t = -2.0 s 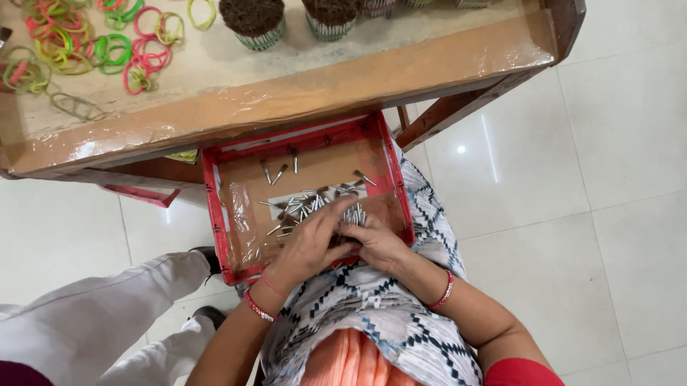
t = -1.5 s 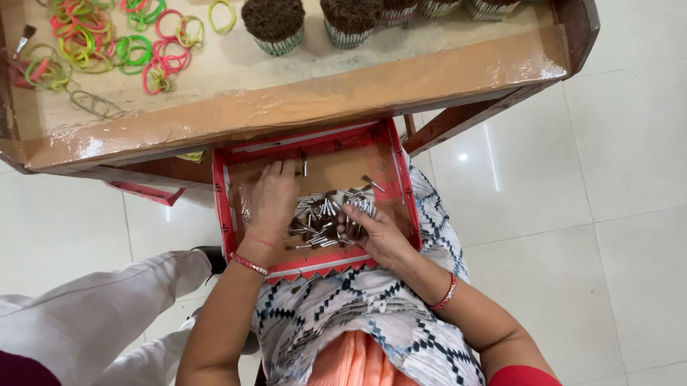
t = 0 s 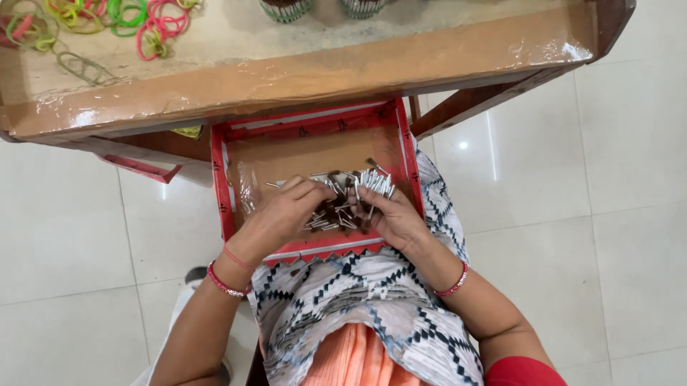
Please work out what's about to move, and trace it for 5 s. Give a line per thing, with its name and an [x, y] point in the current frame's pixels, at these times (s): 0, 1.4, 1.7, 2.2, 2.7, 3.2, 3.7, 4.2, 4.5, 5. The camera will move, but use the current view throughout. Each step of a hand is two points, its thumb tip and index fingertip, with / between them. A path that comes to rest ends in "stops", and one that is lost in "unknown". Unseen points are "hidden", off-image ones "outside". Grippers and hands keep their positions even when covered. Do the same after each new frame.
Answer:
bundle of small brush heads: [371, 188] [367, 200] [350, 197] [364, 194] [351, 200] [356, 195] [369, 181] [359, 196] [362, 189] [373, 184]
small brush head with metal ferrule: hidden hidden hidden [280, 142] [280, 142] [280, 142] [280, 142] [280, 142] [296, 153] hidden
left hand: [316, 219]/[330, 194] [288, 188]/[292, 173] [305, 202]/[306, 187] [303, 215]/[307, 198] [327, 237]/[345, 217] [322, 193]/[322, 189] [341, 219]/[346, 206] [323, 188]/[325, 173] [291, 159]/[292, 148] [311, 192]/[326, 177]
right hand: [363, 189]/[357, 187] [354, 200]/[349, 204] [337, 199]/[332, 196] [359, 194]/[352, 195] [346, 203]/[337, 201] [344, 200]/[334, 192] [361, 180]/[351, 178] [349, 203]/[340, 200] [352, 194]/[347, 187] [364, 185]/[360, 182]

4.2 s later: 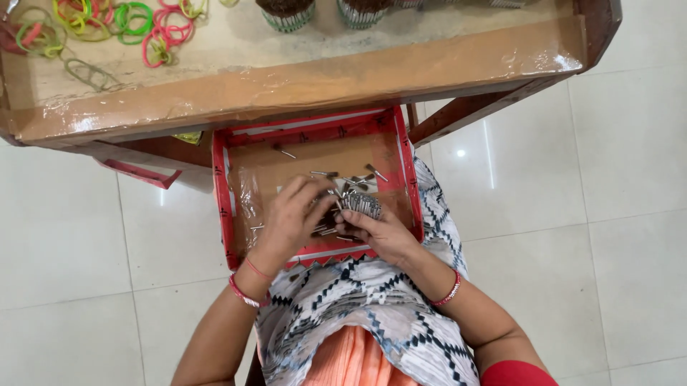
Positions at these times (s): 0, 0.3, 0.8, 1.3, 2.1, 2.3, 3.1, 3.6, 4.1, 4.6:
bundle of small brush heads: [361, 206] [363, 200] [375, 195] [376, 200] [380, 186] [391, 189] [380, 196] [362, 206] [370, 189] [354, 204]
small brush head with metal ferrule: [284, 151] [299, 163] hidden hidden hidden hidden hidden hidden hidden hidden
left hand: [326, 198]/[328, 183] [295, 170]/[296, 159] [313, 201]/[329, 187] [336, 194]/[338, 180] [344, 203]/[348, 186] [332, 226]/[331, 208] [290, 231]/[291, 222] [342, 225]/[330, 177] [346, 231]/[337, 210] [327, 214]/[332, 198]
right hand: [350, 213]/[342, 210] [354, 204]/[348, 197] [366, 196]/[362, 193] [367, 204]/[363, 197] [369, 191]/[364, 185] [374, 190]/[369, 186] [364, 199]/[361, 191] [350, 209]/[347, 197] [361, 185]/[355, 182] [341, 216]/[335, 208]

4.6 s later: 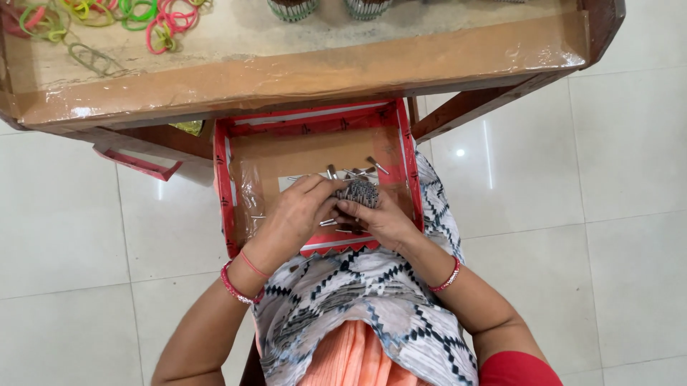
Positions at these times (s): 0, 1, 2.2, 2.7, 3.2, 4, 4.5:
bundle of small brush heads: [359, 194] [370, 190] [402, 177] [382, 190] [403, 188] [369, 191] [377, 181]
left hand: [332, 202]/[337, 187] [308, 198]/[314, 184] [347, 229]/[365, 214] [358, 227]/[370, 211] [345, 195]/[340, 186] [349, 187]/[351, 174] [358, 217]/[371, 198]
right hand: [345, 205]/[339, 197] [361, 197]/[356, 193] [392, 177]/[385, 175] [377, 195]/[367, 193] [389, 191]/[385, 184] [358, 201]/[355, 185] [365, 185]/[357, 181]

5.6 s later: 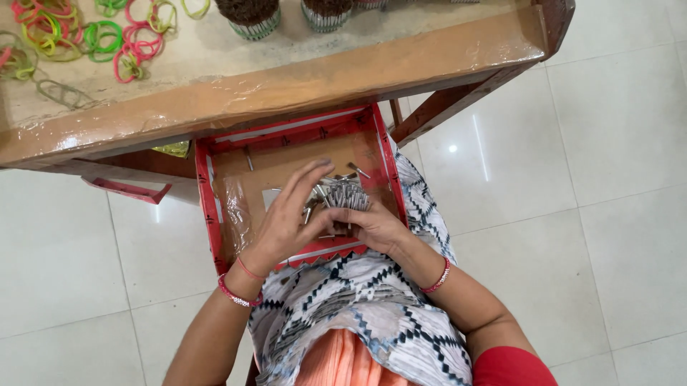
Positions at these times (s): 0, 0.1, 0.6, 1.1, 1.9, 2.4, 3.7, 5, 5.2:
bundle of small brush heads: [346, 197] [345, 201] [359, 179] [360, 217] [381, 196] [363, 192] [363, 190] [353, 193] [359, 184]
left hand: [330, 198]/[326, 172] [350, 232]/[340, 168] [344, 217]/[332, 203] [328, 195]/[327, 189] [333, 185]/[339, 167] [337, 206]/[333, 189] [306, 195]/[310, 184] [242, 167]/[242, 159] [262, 174]/[262, 164]
right hand: [338, 212]/[331, 197] [335, 214]/[328, 200] [348, 179]/[341, 179] [348, 219]/[345, 208] [369, 195]/[370, 185] [349, 191]/[346, 186] [349, 195]/[345, 189] [337, 197]/[334, 196] [343, 185]/[342, 183]

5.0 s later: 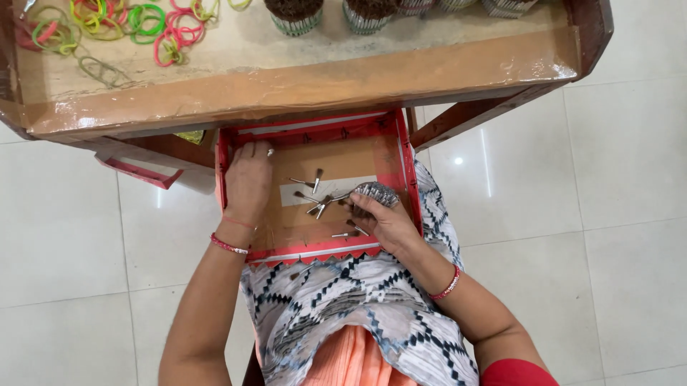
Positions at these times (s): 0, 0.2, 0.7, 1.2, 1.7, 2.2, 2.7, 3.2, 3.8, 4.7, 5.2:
bundle of small brush heads: [374, 196] [380, 188] [376, 195] [364, 200] [366, 200] [369, 196] [371, 188] [370, 194] [386, 198] [402, 194] [397, 189]
left hand: [265, 160]/[266, 152] [286, 168]/[286, 159] [313, 184]/[317, 166] [325, 208]/[331, 195] [300, 200]/[300, 185] [281, 187]/[280, 177] [334, 209]/[331, 189] [346, 212]/[342, 172] [323, 193]/[322, 171] [350, 217]/[358, 184] [346, 212]/[350, 200]
right hand: [357, 198]/[354, 198] [364, 187]/[363, 186] [361, 192]/[358, 190] [355, 201]/[348, 202] [353, 202]/[351, 195] [354, 201]/[354, 188] [356, 191]/[353, 183] [353, 197]/[354, 183] [370, 200]/[366, 194] [385, 197]/[383, 191] [382, 193]/[382, 185]

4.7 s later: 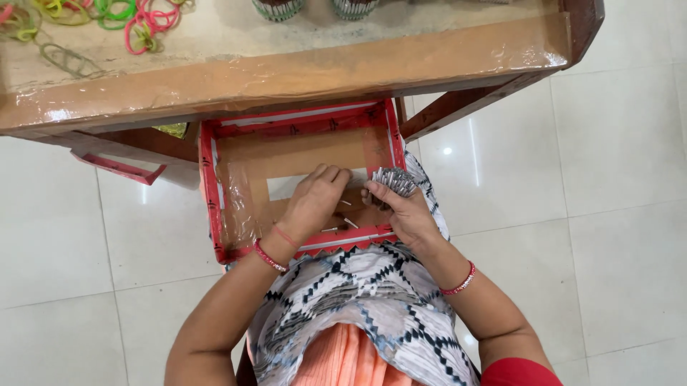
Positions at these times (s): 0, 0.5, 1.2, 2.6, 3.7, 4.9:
bundle of small brush heads: [392, 183] [386, 178] [375, 187] [371, 187] [388, 185] [385, 204]
shallow red cardboard tray: [305, 179] [305, 179] [305, 179] [305, 179] [305, 179] [259, 217]
left hand: [339, 207]/[346, 174] [334, 203]/[338, 191] [333, 204]/[332, 186] [323, 194]/[320, 176] [375, 213]/[374, 161] [154, 265]/[150, 243]
right hand: [374, 187]/[373, 180] [371, 182]/[371, 174] [358, 188]/[356, 182] [359, 194]/[355, 183] [370, 194]/[368, 180] [367, 213]/[370, 201]

